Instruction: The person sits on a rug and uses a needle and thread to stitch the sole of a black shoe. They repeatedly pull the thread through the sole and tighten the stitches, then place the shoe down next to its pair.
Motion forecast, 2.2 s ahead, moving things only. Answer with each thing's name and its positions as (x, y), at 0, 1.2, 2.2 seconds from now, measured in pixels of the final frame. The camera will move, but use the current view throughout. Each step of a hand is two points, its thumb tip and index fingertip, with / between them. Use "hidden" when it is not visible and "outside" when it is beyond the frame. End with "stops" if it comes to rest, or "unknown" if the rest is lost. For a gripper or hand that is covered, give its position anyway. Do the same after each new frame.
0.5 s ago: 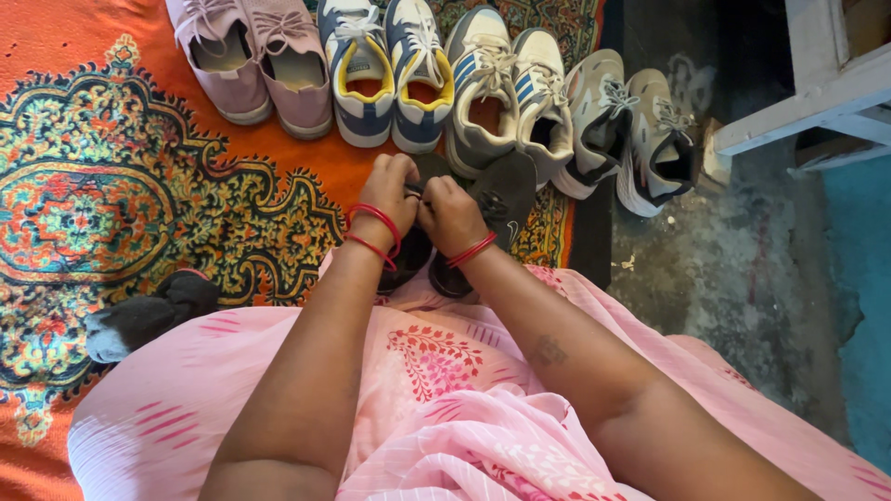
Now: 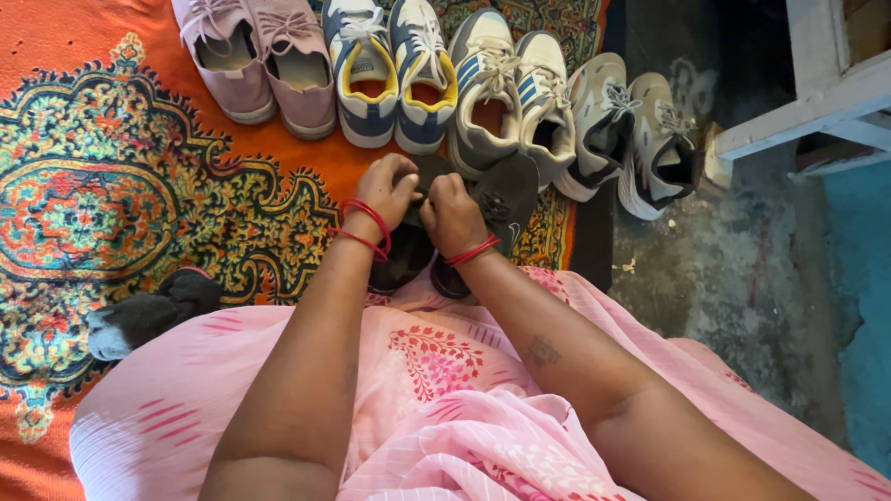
left hand: (414, 178)/(416, 170) (408, 176)/(404, 165) (397, 163)/(389, 159)
right hand: (425, 200)/(434, 192) (422, 205)/(433, 201) (421, 222)/(432, 221)

